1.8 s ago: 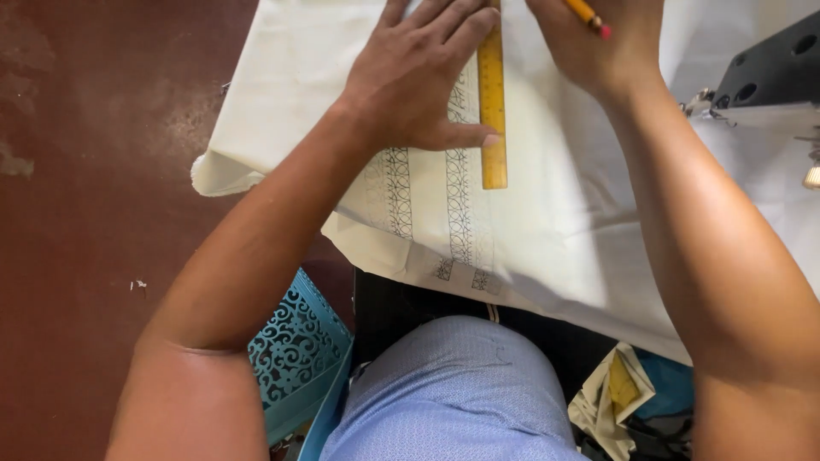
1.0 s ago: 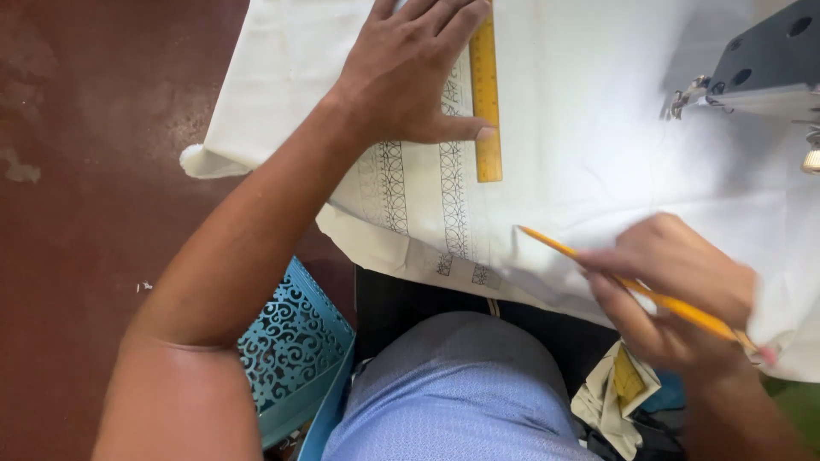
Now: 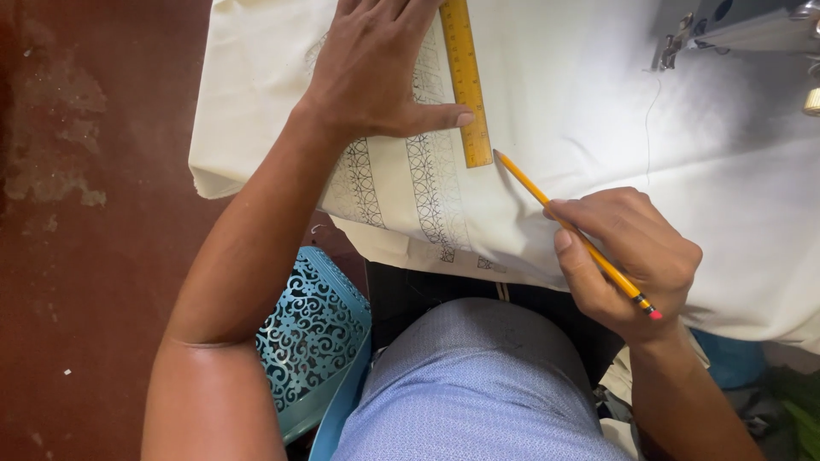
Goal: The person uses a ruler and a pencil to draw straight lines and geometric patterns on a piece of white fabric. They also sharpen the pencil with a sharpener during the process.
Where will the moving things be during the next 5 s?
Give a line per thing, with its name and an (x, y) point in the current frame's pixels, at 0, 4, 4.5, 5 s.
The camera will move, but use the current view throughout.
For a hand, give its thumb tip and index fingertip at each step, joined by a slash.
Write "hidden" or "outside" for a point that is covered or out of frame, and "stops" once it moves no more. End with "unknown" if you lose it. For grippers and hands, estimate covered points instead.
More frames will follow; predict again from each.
yellow ruler: (464, 61) hidden (489, 82) (486, 65)
yellow pencil with red eraser: (574, 230) (654, 309) (593, 233) (581, 238)
right hand: (565, 227)/(555, 215) (649, 305)/(613, 278) (585, 230)/(575, 211) (576, 237)/(564, 219)

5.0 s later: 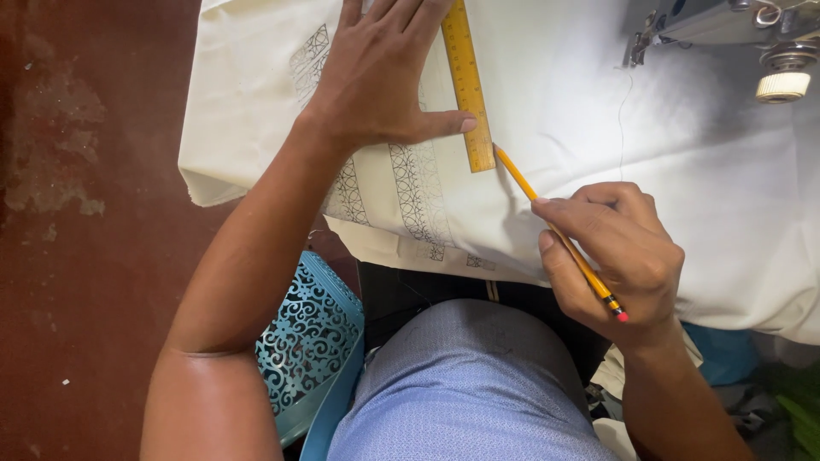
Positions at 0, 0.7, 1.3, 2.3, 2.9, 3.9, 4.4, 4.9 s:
yellow ruler: (464, 64) (466, 61) (463, 54) (460, 48) (462, 18) (436, 36) stops
yellow pencil with red eraser: (557, 229) (555, 229) (554, 230) (533, 108) outside hidden hidden outside
left hand: (478, 126)/outside (478, 120)/outside (476, 109)/outside (482, 110)/outside (474, 111)/outside (424, 134)/(428, 60) (541, 255)/(543, 215) (647, 383)/(754, 380)
right hand: (553, 228)/(541, 211) (551, 229)/(541, 210) (549, 230)/(538, 212) (523, 111)/(511, 87) outside unknown

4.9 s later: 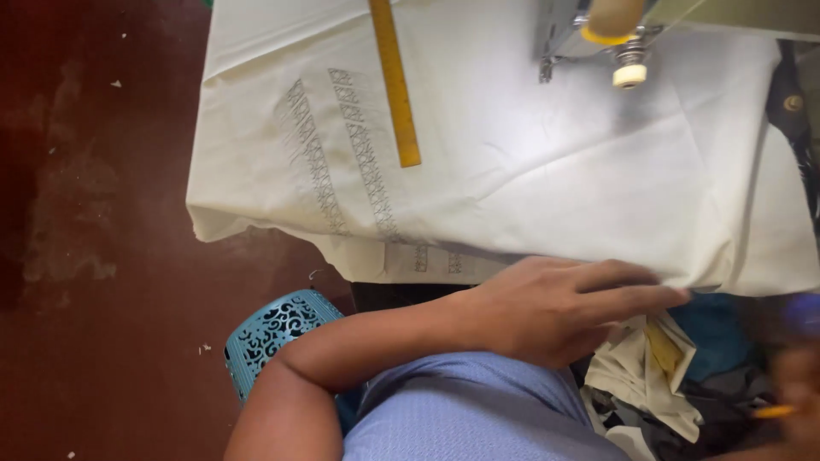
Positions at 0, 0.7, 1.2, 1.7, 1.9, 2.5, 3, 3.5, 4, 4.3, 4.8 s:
yellow pencil with red eraser: (784, 411) (646, 355) (592, 350) (574, 309) (538, 289) (525, 288) (535, 290) (549, 283) (538, 291) (541, 305) (530, 307)
blue pencil sharpener: (801, 315) (453, 257) (474, 268) (468, 238) (456, 232) (468, 216) (468, 235) (480, 254) (483, 256) (477, 254) (477, 266)
left hand: (607, 330)/(678, 299) (459, 290)/(475, 212) (479, 299)/(500, 239) (478, 263)/(499, 205) (420, 207)/(488, 176) (442, 197)/(495, 150) (442, 242)/(490, 172) (456, 284)/(487, 186) (448, 300)/(485, 191) (445, 310)/(485, 188) (426, 287)/(497, 193)
right hand: (783, 346)/(749, 392) (672, 384)/(644, 347) (567, 340)/(597, 340) (572, 314)/(578, 292) (544, 295)/(548, 285) (523, 298)/(523, 283) (526, 288)/(525, 277) (542, 287)/(548, 274) (542, 290)/(549, 286) (532, 296)/(531, 291) (512, 306)/(510, 296)

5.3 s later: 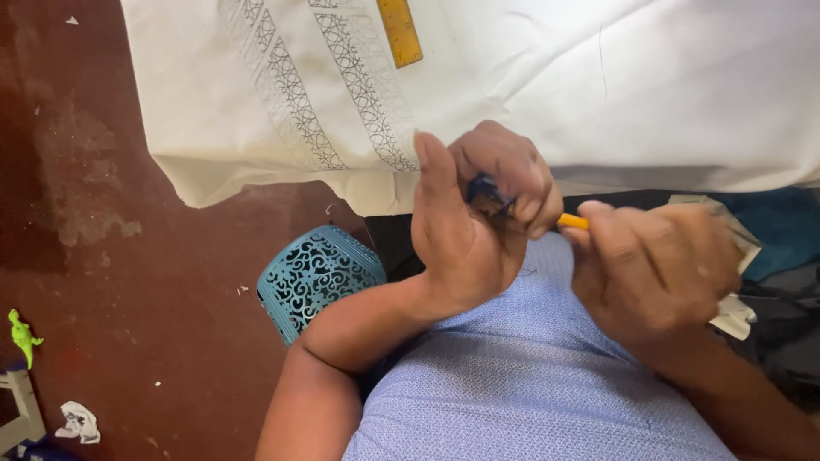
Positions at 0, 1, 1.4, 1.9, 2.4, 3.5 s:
yellow pencil with red eraser: (584, 224) (574, 238) (559, 233) (525, 252) (519, 239) (482, 219)
blue pencil sharpener: (489, 195) (454, 207) (447, 192) (435, 206) (418, 228) hidden
left hand: (421, 141)/(517, 203) (398, 148)/(493, 229) (395, 134)/(476, 215) (405, 136)/(467, 235) (384, 159)/(457, 249) (268, 240)/(289, 267)
right hand: (570, 231)/(585, 208) (568, 248)/(573, 227) (555, 246)/(558, 231) (540, 259)/(526, 269) (528, 250)/(521, 241) (496, 232)/(478, 230)

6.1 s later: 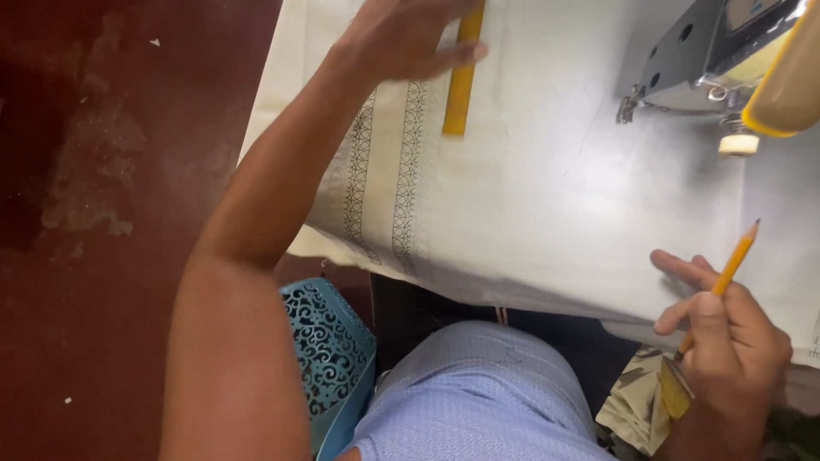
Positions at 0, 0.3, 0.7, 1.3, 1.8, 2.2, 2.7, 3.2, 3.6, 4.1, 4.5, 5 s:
yellow ruler: hidden (456, 141) (471, 131) (478, 151) (484, 153) (484, 156) (483, 160) (485, 163) (487, 160) (482, 160) (480, 164) (490, 164)
yellow pencil with red eraser: (719, 287) (773, 266) (773, 302) (643, 286) (563, 182) (533, 136) (529, 139) (538, 127) (532, 111) (541, 282) (570, 169) (547, 153)
white fabric with drawn patterns: (545, 154) (536, 160) (537, 158) (524, 188) stops
right hand: (707, 295)/(665, 313) (759, 268)/(724, 256) (732, 332)/(729, 287) (593, 439)/(629, 294) (561, 210)/(572, 176) (534, 160)/(531, 127) (534, 161)/(529, 131) (550, 138)/(552, 150) (559, 133)/(580, 142) (552, 296)/(536, 276) (577, 196)/(568, 170) (556, 174)/(545, 149)

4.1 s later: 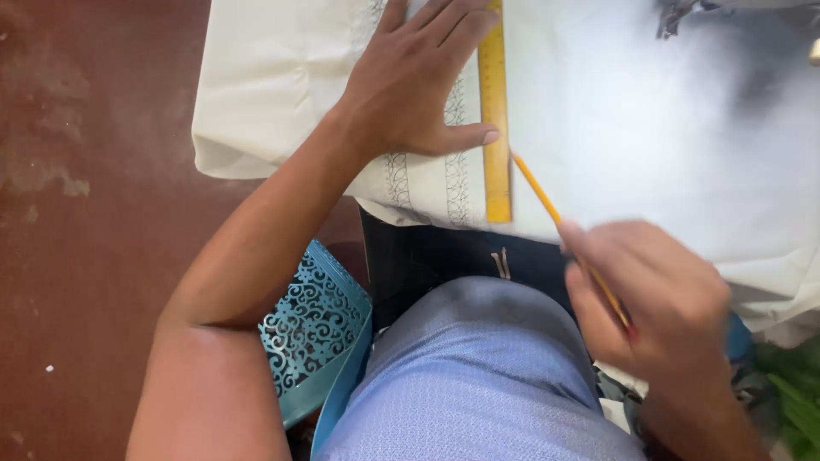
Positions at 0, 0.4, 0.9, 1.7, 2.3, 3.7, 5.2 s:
yellow ruler: (493, 92) (490, 94) (501, 96) (504, 103) (500, 107) (522, 103) (521, 109)
yellow pencil with red eraser: (568, 236) (610, 97) (576, 79) (573, 60) (557, 112) (588, 77) (606, 206)
left hand: (497, 130)/(491, 25) (499, 152)/(492, 37) (507, 141)/(508, 24) (507, 145)/(510, 31) (502, 147)/(502, 37) (523, 141)/(525, 31) (521, 142)/(524, 34)
right hand: (580, 251)/(562, 230) (617, 131)/(608, 98) (586, 106)/(574, 74) (589, 95)/(567, 70) (565, 156)/(551, 117) (601, 112)/(586, 74) (606, 226)/(592, 203)

